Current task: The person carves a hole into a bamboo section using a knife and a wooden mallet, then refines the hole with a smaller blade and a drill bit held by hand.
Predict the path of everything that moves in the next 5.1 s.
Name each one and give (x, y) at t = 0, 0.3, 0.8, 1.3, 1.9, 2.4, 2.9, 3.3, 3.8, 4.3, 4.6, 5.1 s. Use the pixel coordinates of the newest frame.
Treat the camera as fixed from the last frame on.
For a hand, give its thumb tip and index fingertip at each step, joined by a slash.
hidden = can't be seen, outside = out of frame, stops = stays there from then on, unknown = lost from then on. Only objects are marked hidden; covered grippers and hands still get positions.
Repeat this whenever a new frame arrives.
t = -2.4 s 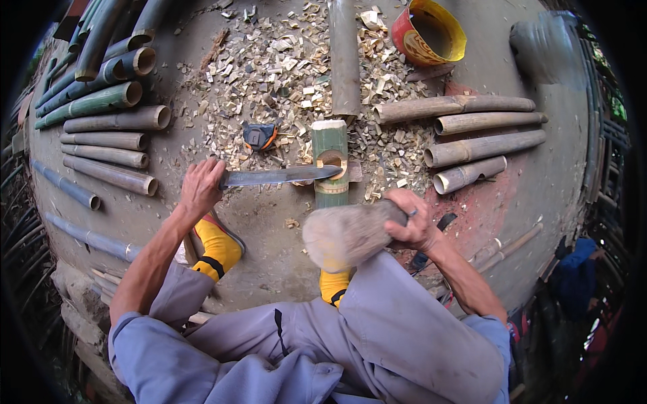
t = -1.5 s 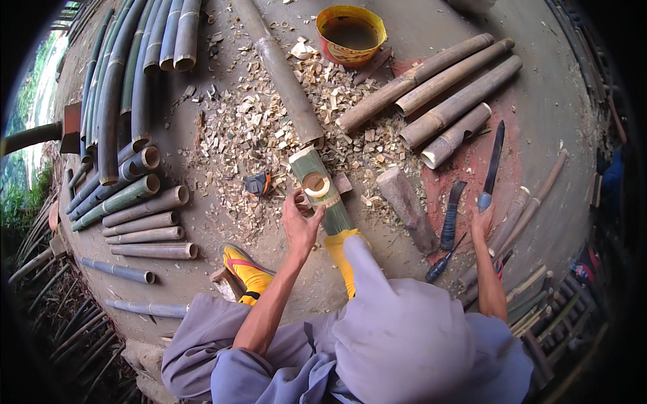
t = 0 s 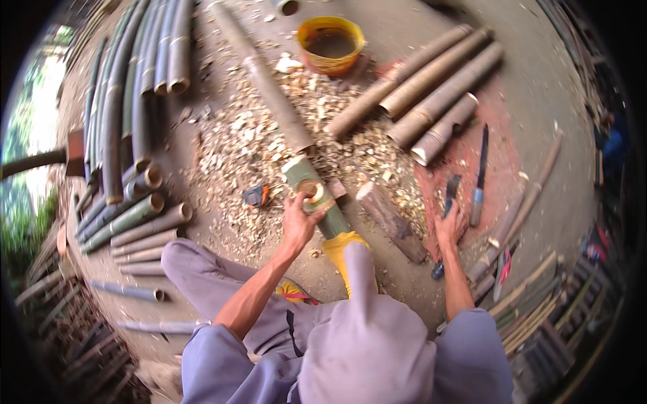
curved carving knife with black wrapped handle: (450, 200) (453, 207) (390, 152) (344, 56) (384, 179) (386, 184) (340, 195) (341, 202) (343, 198) (322, 145) (344, 196) (338, 190)
long grey-brown bamboo pole: (263, 79) (263, 79) (263, 79) (263, 79) (267, 96) (242, 92) (229, 97) stops
left hand: (323, 214)/(310, 197) (323, 212)/(299, 197) (329, 208)/(308, 201) (325, 216)/(311, 217) (288, 142)/(293, 149) (269, 128)/(254, 126) (338, 189)/(354, 180) (343, 194)/(361, 195) (344, 189)/(355, 197) (313, 183)/(321, 167) (342, 194)/(358, 193) (337, 187)/(351, 187)
right hand: (440, 215)/(456, 199) (445, 221)/(458, 209) (398, 169)/(410, 150) (360, 71)/(359, 42) (379, 200)/(384, 180) (383, 205)/(385, 182) (375, 191)/(341, 187) (376, 201)/(344, 194) (358, 208)/(345, 189) (333, 170)/(337, 163) (364, 200)/(352, 193) (361, 198)/(350, 185)

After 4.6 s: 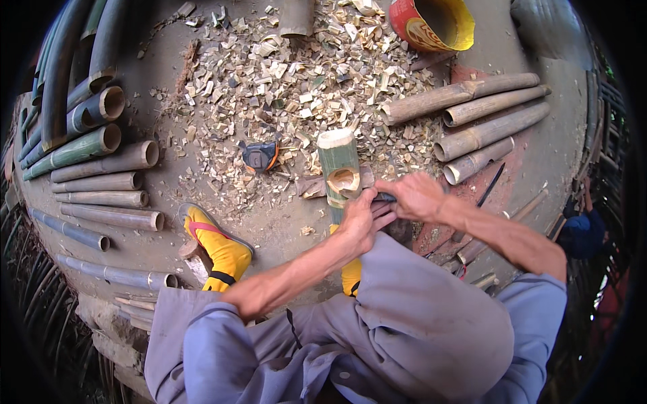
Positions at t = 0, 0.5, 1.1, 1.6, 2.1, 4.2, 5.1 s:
curved carving knife with black wrapped handle: (381, 196) (379, 189) (377, 190) (383, 189) (273, 184) (276, 214) (280, 185)
left hand: (374, 187)/(387, 190) (374, 180)/(386, 184) (373, 177)/(383, 182) (396, 225)/(393, 205) (250, 184)/(257, 165) (264, 232)/(261, 213) (254, 192)/(257, 182)
right hand: (394, 203)/(381, 188) (390, 199)/(385, 180) (383, 201)/(381, 188) (374, 209)/(366, 182) (279, 205)/(276, 170) (292, 209)/(278, 198) (294, 202)/(285, 180)

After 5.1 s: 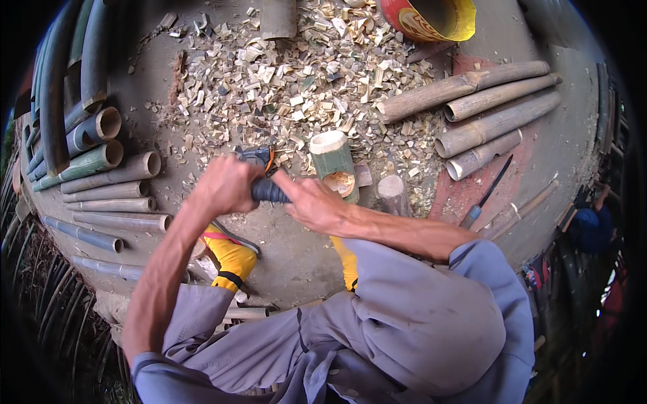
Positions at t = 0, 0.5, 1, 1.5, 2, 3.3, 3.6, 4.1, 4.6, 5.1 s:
curved carving knife with black wrapped handle: (277, 190) (282, 214) (309, 237) (309, 170) (277, 177) (290, 222) (400, 151) (422, 159) (391, 183) (386, 200)
left hand: (252, 198)/(254, 187) (260, 222)/(258, 212) (316, 254)/(303, 237) (271, 181)/(274, 173) (244, 174)/(251, 165) (279, 245)/(270, 233) (383, 254)/(380, 214) (374, 243)/(373, 206) (380, 175)/(392, 174) (376, 180)/(385, 190)
right hand: (291, 205)/(281, 185) (298, 220)/(284, 204) (317, 232)/(314, 230) (310, 187)/(306, 175) (284, 191)/(279, 166) (319, 216)/(307, 189) (379, 198)/(386, 157) (416, 184)/(421, 157) (412, 194)/(412, 176) (398, 215)/(404, 202)

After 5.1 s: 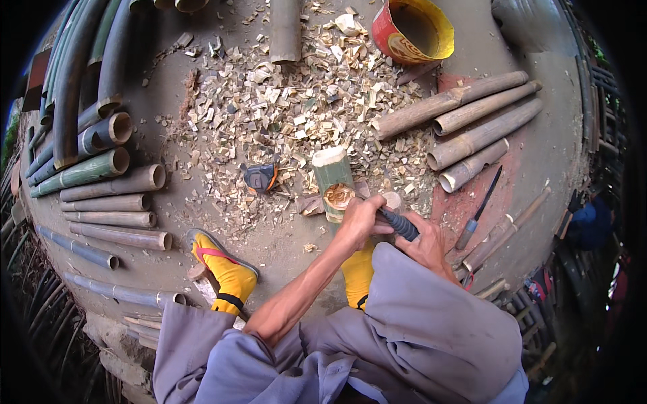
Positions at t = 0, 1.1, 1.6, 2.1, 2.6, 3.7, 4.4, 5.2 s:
curved carving knife with black wrapped handle: (386, 216) (368, 236) (391, 205) (351, 231) (371, 182) (274, 209) (279, 219) (330, 270)
left hand: (376, 197)/(384, 208) (365, 217)/(372, 228) (380, 197)/(393, 193) (349, 221)/(352, 235) (352, 184)/(370, 172) (250, 215)/(253, 203) (256, 224)/(258, 214) (338, 281)/(324, 270)
right hand: (399, 229)/(404, 216) (382, 253)/(385, 240) (417, 196)/(408, 186) (353, 264)/(362, 246) (382, 170)/(380, 164) (283, 229)/(275, 201) (290, 236)/(279, 211) (338, 264)/(331, 261)

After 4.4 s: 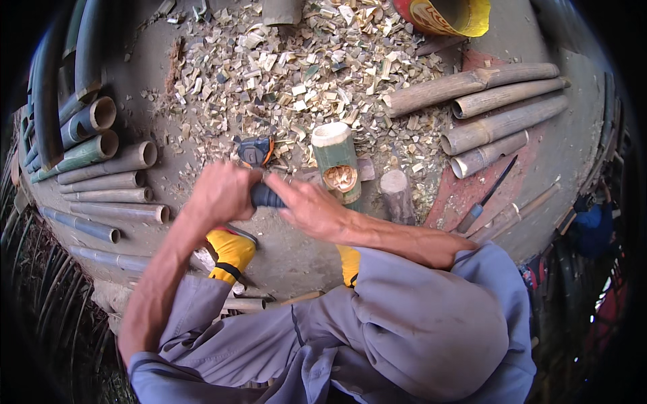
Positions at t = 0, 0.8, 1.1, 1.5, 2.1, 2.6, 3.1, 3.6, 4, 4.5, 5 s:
curved carving knife with black wrapped handle: (273, 196) (326, 246) (298, 225) (283, 170) (267, 196) (275, 200) (326, 248) (307, 163) (267, 202) (296, 158) (407, 188)
left hand: (249, 202)/(251, 190) (334, 257)/(321, 243) (304, 239)/(295, 224) (254, 171)/(258, 161) (255, 212)/(251, 195) (266, 216)/(264, 203) (333, 253)/(320, 245) (269, 161)/(272, 151) (265, 218)/(259, 199) (270, 165)/(267, 154) (372, 241)/(357, 208)
right hand: (284, 215)/(273, 189) (334, 241)/(327, 237) (308, 223)/(302, 218) (294, 179)/(290, 158) (289, 199)/(268, 181) (293, 209)/(281, 193) (328, 243)/(323, 239) (302, 172)/(300, 151) (290, 199)/(271, 190) (306, 178)/(301, 143) (393, 203)/(389, 182)

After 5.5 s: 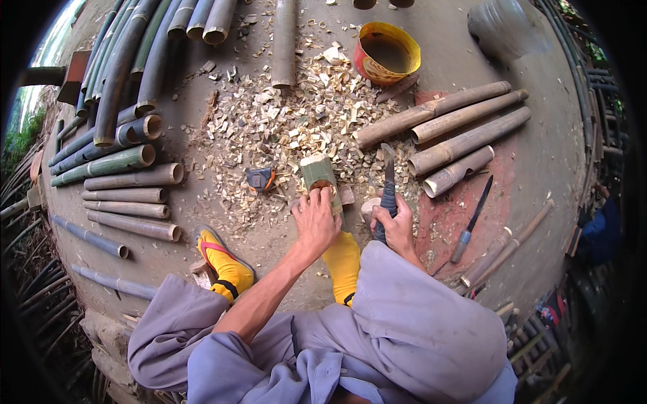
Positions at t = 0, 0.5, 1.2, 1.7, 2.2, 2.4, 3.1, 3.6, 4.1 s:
curved carving knife with black wrapped handle: (388, 192) (388, 193) (404, 104) (361, 209) (337, 178) (364, 209) (362, 176) (349, 231) (368, 198)
left hand: (339, 215)/(326, 194) (341, 218)/(327, 191) (355, 234)/(356, 208) (359, 202)/(362, 211) (325, 181)/(337, 174) (356, 193)/(365, 201) (347, 180)/(358, 171) (344, 213)/(352, 226) (356, 194)/(372, 195)
right hand: (374, 208)/(377, 196) (376, 207)/(382, 196) (395, 132)/(403, 119) (373, 224)/(375, 203) (351, 165)/(346, 159) (378, 223)/(381, 206) (376, 160)/(368, 153) (367, 248)/(371, 237) (393, 197)/(383, 188)

